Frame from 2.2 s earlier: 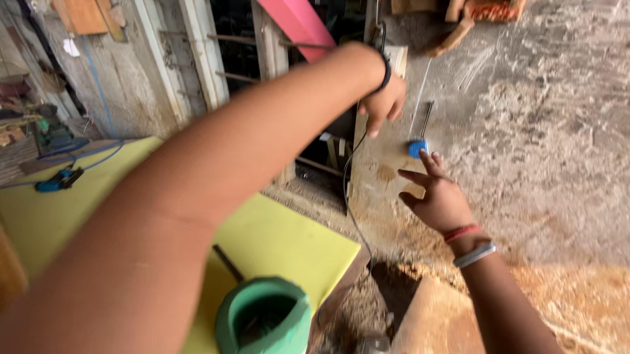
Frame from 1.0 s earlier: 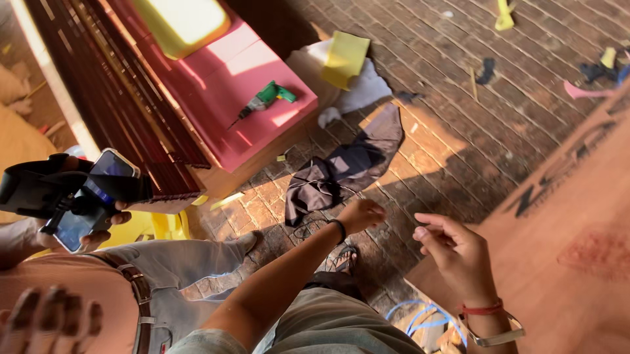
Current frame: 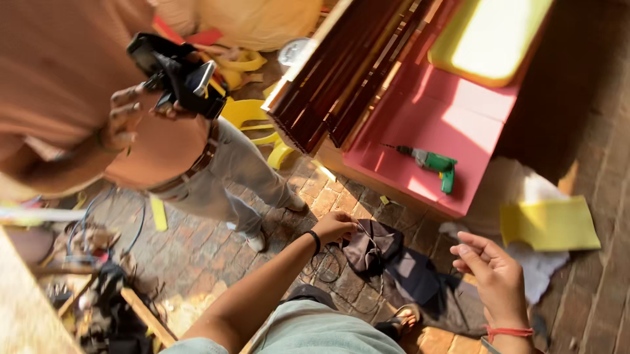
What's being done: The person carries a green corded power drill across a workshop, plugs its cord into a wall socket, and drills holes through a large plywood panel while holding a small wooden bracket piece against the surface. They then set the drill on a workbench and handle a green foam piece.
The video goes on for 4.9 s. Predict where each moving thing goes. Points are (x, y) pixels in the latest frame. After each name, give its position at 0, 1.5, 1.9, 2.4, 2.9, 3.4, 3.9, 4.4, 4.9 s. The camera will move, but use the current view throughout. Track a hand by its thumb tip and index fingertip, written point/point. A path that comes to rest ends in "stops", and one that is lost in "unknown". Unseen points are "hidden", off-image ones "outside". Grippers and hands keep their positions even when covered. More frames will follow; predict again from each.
green corded power drill: (436, 163) (436, 163) (436, 163) (414, 158) (370, 229) outside outside outside outside
left hand: (355, 226)/(356, 225) (427, 192)/(427, 193) (418, 212)/(419, 214) (431, 244)/(430, 244) (350, 269)/(357, 260) outside outside outside outside
right hand: (464, 251)/(460, 238) (467, 196)/(469, 188) (440, 197)/(449, 188) (423, 166)/(420, 168) (383, 239)/(375, 237) outside outside outside outside

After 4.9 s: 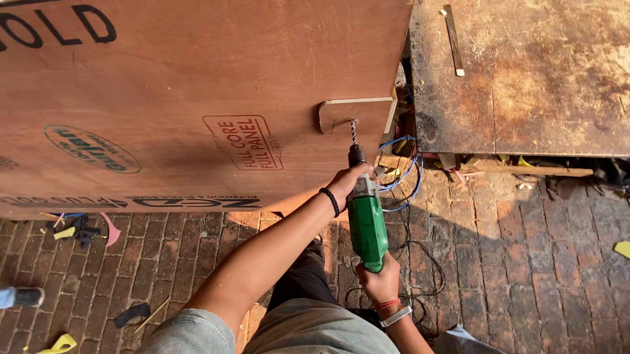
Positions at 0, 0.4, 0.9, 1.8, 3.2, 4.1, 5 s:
green corded power drill: (366, 221) (354, 219) (352, 217) (216, 283) outside outside outside
left hand: (370, 168)/(371, 173) (357, 167)/(358, 170) (358, 164)/(358, 169) (152, 249)/(161, 249) outside outside outside
right hand: (362, 265)/(367, 256) (350, 263)/(357, 252) (345, 260)/(352, 250) (250, 273)/(245, 261) outside outside outside

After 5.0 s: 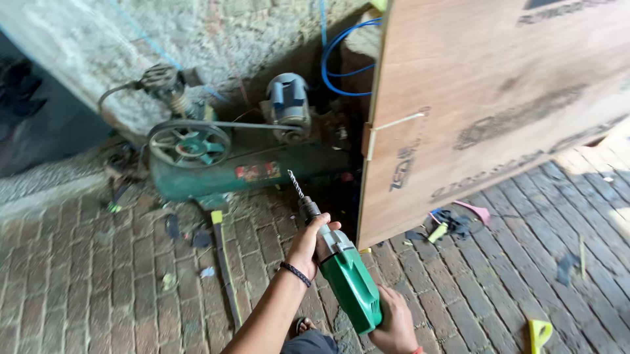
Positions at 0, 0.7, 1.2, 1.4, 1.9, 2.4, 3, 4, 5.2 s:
green corded power drill: (345, 276) (424, 282) (430, 223) (431, 214) (436, 201) (430, 211) stops
left hand: (325, 216)/(331, 220) (426, 225)/(423, 232) (426, 177)/(423, 185) (423, 169)/(420, 177) (421, 159)/(418, 169) (415, 170)/(412, 177) (415, 167)/(412, 174) (402, 155)/(396, 168) (371, 108)/(360, 110)
right hand: (364, 317)/(367, 287) (420, 333)/(428, 309) (429, 265)/(434, 256) (440, 253)/(442, 246) (448, 239)/(449, 235) (444, 246)/(445, 238) (443, 243)/(444, 237) stops

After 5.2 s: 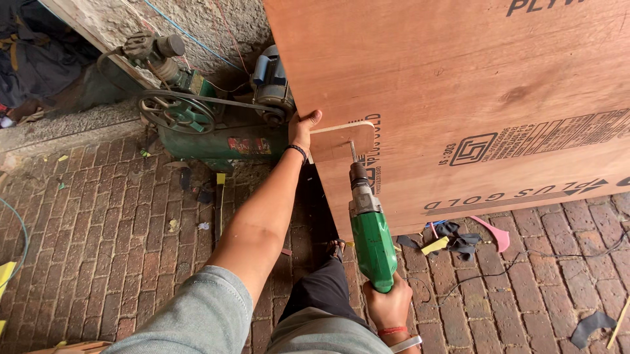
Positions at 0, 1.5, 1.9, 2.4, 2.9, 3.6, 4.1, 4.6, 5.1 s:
green corded power drill: (372, 238) (364, 228) (366, 225) (368, 227) stops
left hand: (324, 103)/(320, 102) (371, 175)/(366, 183) (315, 78)/(282, 68) (309, 91)/(298, 66) (311, 108)/(298, 78) (322, 109)/(290, 75) (339, 67)/(279, 45) (328, 115)/(303, 90) (333, 111)/(300, 100)
right hand: (369, 281)/(377, 276) (362, 273)/(370, 263) (364, 269)/(369, 262) (365, 272)/(369, 264) (366, 274)/(368, 264) (371, 272)/(372, 264) (368, 272)/(368, 262) (368, 271)/(367, 262) (369, 274)/(370, 266)

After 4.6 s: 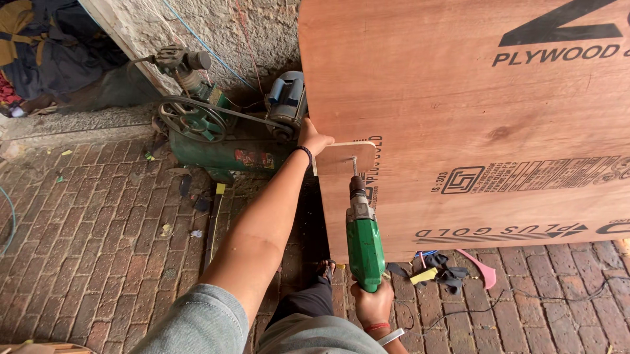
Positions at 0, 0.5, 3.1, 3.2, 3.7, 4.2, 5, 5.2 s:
left hand: (335, 137)/(315, 113) (339, 134)/(311, 122) (343, 130)/(316, 111) (343, 130)/(316, 115) (340, 133)/(315, 122) (341, 136)/(317, 123) (343, 136)/(328, 126) (343, 134)/(325, 122)
right hand: (358, 285)/(357, 276) (359, 288)/(360, 280) (356, 292)/(358, 284) (355, 293)/(357, 285) (352, 290)/(357, 286) (348, 291)/(348, 281) (348, 289)/(345, 276) (344, 290)/(342, 276)

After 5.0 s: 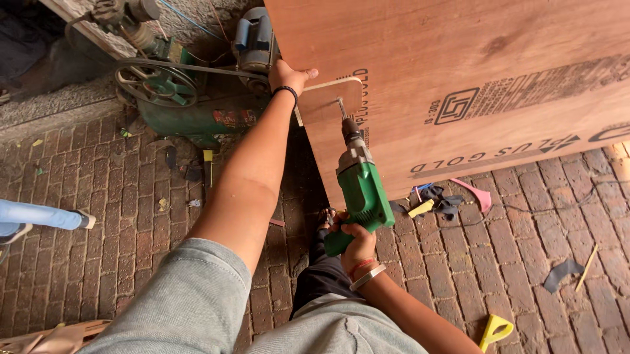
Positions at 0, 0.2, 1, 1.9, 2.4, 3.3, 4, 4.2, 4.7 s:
green corded power drill: (361, 187) (357, 187) (347, 186) (360, 187) stops
right hand: (346, 228)/(342, 216) (343, 229)/(340, 217) (344, 229)/(352, 223) (375, 223)/(385, 214) (374, 225)/(385, 216) (367, 227)/(379, 218) (361, 224)/(371, 213) stops

